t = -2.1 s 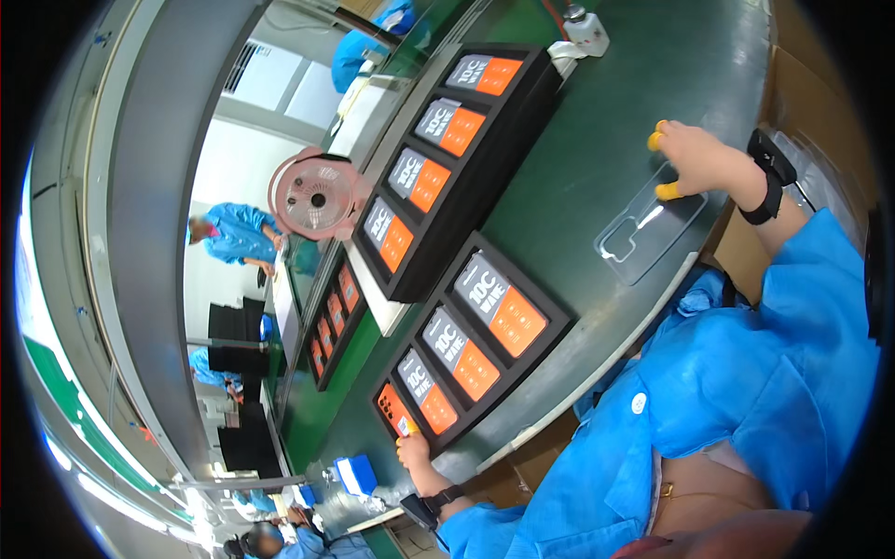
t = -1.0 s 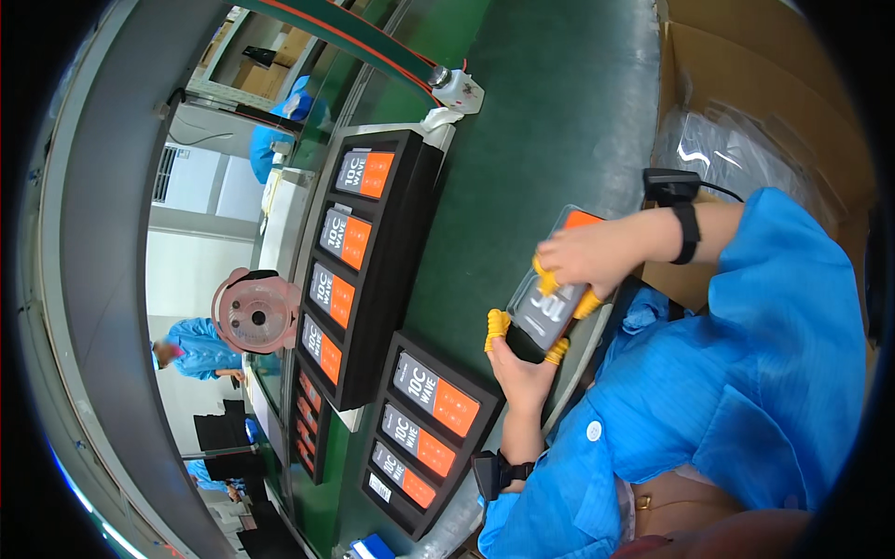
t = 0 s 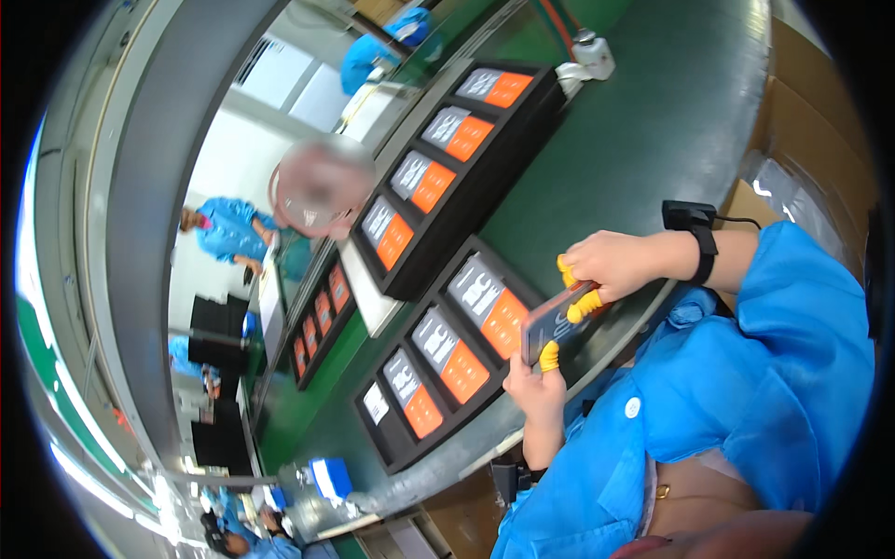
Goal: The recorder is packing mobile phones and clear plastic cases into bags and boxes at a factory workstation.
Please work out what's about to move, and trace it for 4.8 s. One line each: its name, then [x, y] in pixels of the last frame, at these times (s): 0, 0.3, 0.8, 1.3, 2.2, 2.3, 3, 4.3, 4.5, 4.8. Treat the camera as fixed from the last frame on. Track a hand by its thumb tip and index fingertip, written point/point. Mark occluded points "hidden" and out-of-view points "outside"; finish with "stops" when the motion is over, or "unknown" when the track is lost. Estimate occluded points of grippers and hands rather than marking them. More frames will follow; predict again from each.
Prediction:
orange phone with 10C WAVE screen film: [562, 320] [516, 352] [366, 421] [382, 219] stops
clear plastic phone case: [562, 320] [491, 373] [367, 420] hidden hidden hidden hidden hidden hidden hidden
black foam phone tray: [447, 356] [447, 356] [447, 356] [447, 356] [434, 162] [431, 160] [464, 117] stops
left hand: [548, 343]/[534, 341] [544, 409]/[522, 369] [386, 451]/[391, 444] [385, 449]/[371, 457] [352, 280]/[351, 278] [352, 281]/[350, 281] [638, 178]/[635, 175] [658, 162]/[658, 157] [660, 156]/[660, 155] [668, 156]/[665, 155]
right hand: [581, 315]/[581, 285] [510, 375]/[508, 349] [449, 363]/[431, 326] [557, 315]/[567, 269] [505, 54]/[507, 55] [504, 57]/[507, 57] [842, 201]/[850, 195] unknown

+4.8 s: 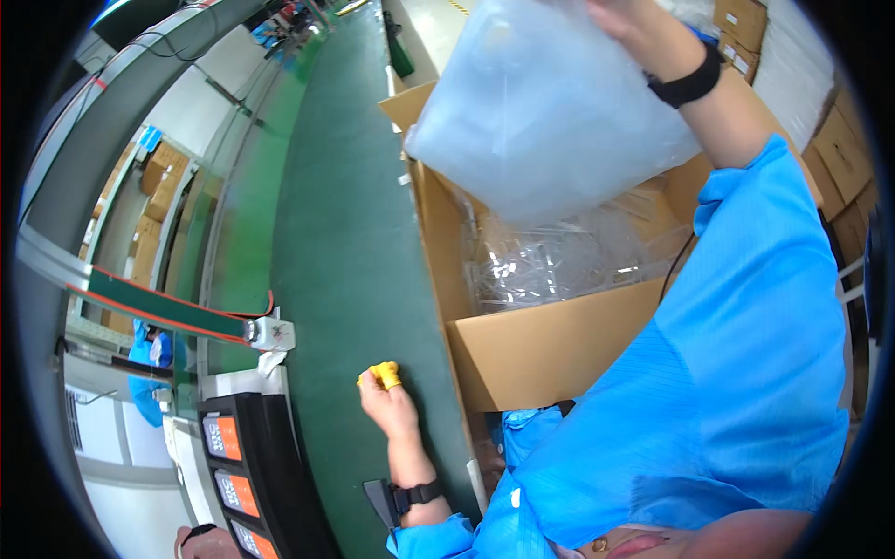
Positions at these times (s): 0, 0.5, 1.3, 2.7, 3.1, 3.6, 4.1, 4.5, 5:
plastic bag of clear cases: [545, 119] [392, 230] [395, 248] [385, 300] [394, 315] [385, 302] [372, 235] [348, 269] [341, 276]
left hand: [386, 370]/[383, 370] [339, 362]/[334, 349] [354, 365]/[344, 372] [417, 430]/[414, 423] [402, 441]/[395, 439] [405, 380]/[389, 366] [378, 327]/[365, 319] [367, 377]/[358, 372] [382, 344]/[342, 329]
right hand: outside [411, 86]/[405, 90] [449, 145]/[440, 152] [327, 289]/[324, 277] [316, 256]/[326, 234] [477, 242]/[473, 273] [453, 176]/[446, 182] [411, 220]/[401, 221] [411, 205]/[415, 194]

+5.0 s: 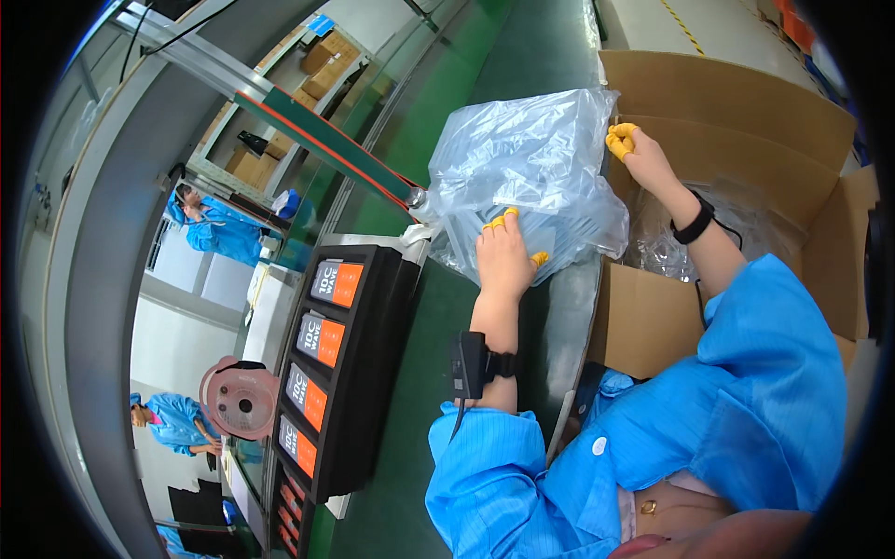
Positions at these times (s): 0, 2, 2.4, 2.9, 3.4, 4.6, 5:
plastic bag of clear cases: [527, 179] [491, 242] stops
black foam phone tray: [289, 510] [283, 538] [364, 554] [393, 525] stops
orange phone with 10C WAVE screen film: hidden hidden [412, 534] [422, 490] [421, 482] [490, 423] [466, 457]
clear plastic phone case: hidden [472, 439] [477, 426] [494, 433] [503, 417] [488, 423] [465, 458]
left hand: [540, 252]/[512, 222] [318, 557]/[305, 551] outside [450, 508]/[422, 518] [429, 497]/[414, 492] [507, 461]/[445, 442] [501, 495]/[415, 484]
right hand: [611, 146]/[615, 139] [500, 461]/[493, 452] [510, 438]/[500, 434] [508, 414]/[505, 397] [522, 380]/[515, 377] [521, 421]/[490, 409] [513, 463]/[442, 428]

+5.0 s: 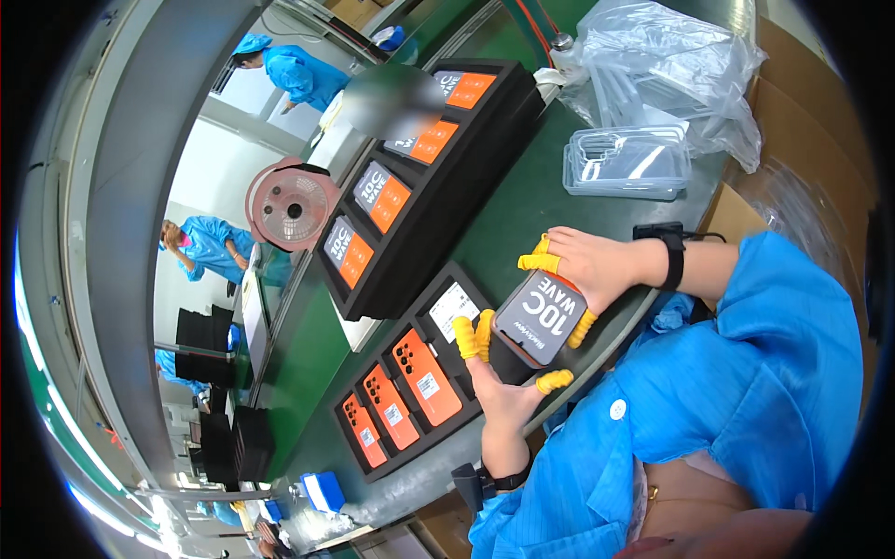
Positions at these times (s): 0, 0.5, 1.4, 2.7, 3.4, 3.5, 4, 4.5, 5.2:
orange phone with 10C WAVE screen film: [545, 309] [530, 331] [483, 353] [466, 332] [466, 332] [460, 332] [434, 335] [459, 339] [465, 330]
clear plastic phone case: [545, 309] [530, 331] [483, 354] hidden hidden hidden [436, 336] [461, 338] hidden
clear plastic phone case: hidden hidden hidden [620, 155] [589, 281] [583, 282] [600, 262] [600, 262] [576, 293]
left hand: [572, 364]/[483, 322] [525, 361]/[507, 357] [528, 367]/[522, 359] [497, 374]/[467, 379] [466, 365]/[442, 359] [471, 359]/[444, 351] [422, 349]/[421, 335] [443, 342]/[444, 336] [456, 389]/[420, 396]
right hand: [586, 336]/[530, 268] [555, 352]/[529, 279] [492, 369]/[484, 333] [631, 180]/[639, 163] [612, 311]/[609, 290] [591, 315]/[586, 295] [509, 356]/[524, 338] [539, 334]/[565, 311] [606, 310]/[599, 304]

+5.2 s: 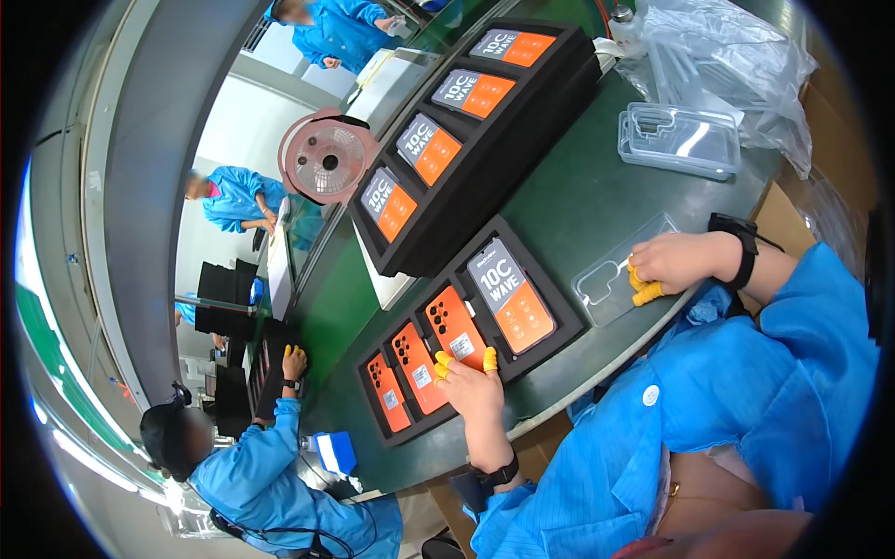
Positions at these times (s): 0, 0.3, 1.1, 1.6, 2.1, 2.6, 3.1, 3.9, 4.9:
orange phone with 10C WAVE screen film: [457, 333] [458, 338] [624, 291] [615, 281] [615, 271] [613, 269] [601, 260] [574, 276] [457, 340]
clear plastic phone case: [625, 268] [622, 273] [620, 259] [612, 282] [610, 267] [620, 267] [609, 261] [576, 282] hidden
left hand: [486, 356]/[449, 360] [446, 351]/[442, 345] [610, 332]/[560, 272] [616, 338]/[530, 282] [618, 330]/[562, 281] [598, 310]/[577, 296] [580, 290]/[568, 281] [614, 346]/[588, 294] [476, 356]/[457, 354]
right hand: [651, 291]/[644, 284] [643, 299]/[640, 286] [651, 291]/[643, 273] [645, 301]/[604, 235] [632, 292]/[623, 215] [598, 295]/[581, 253] [597, 267]/[582, 238] [583, 297]/[583, 267] [567, 271]/[566, 240]

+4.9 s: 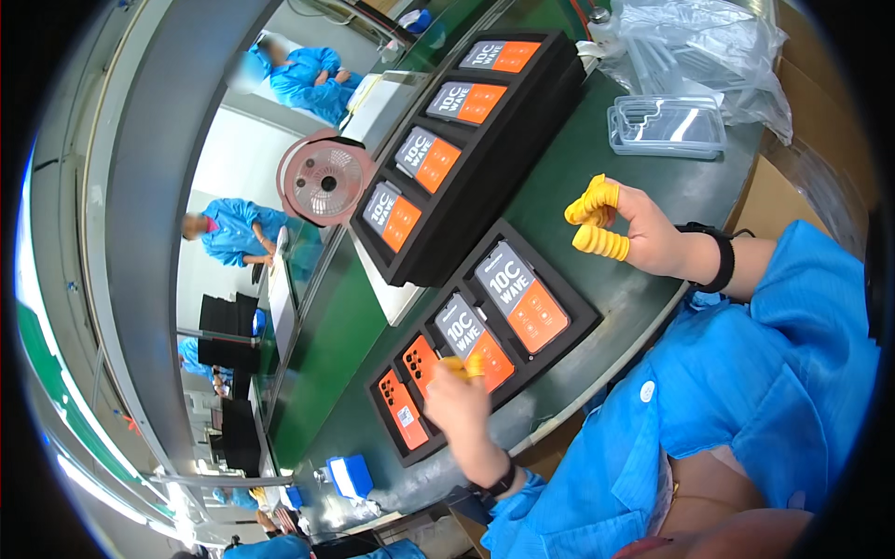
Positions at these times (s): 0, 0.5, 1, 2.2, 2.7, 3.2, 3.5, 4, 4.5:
orange phone with 10C WAVE screen film: [422, 365] [422, 365] [422, 365] [422, 365] [422, 365] [431, 382] [424, 384] [416, 356] [611, 203]
clear plastic phone case: hidden hidden hidden hidden hidden hidden [658, 128] [632, 221] [627, 284]
left hand: [494, 357]/[474, 359] [627, 295]/[657, 286] [543, 305]/[579, 267] [613, 336]/[603, 315] [617, 378]/[605, 367] [447, 411]/[434, 422] [424, 405]/[422, 412] [417, 386]/[422, 373] [615, 287]/[569, 266]
right hand: [583, 249]/[579, 221] [571, 210]/[555, 219] [646, 260]/[615, 240] [629, 342]/[593, 334] [642, 393]/[615, 415] [656, 164]/[661, 146] [669, 158]/[675, 142] [665, 245]/[667, 225] [628, 218]/[626, 210]

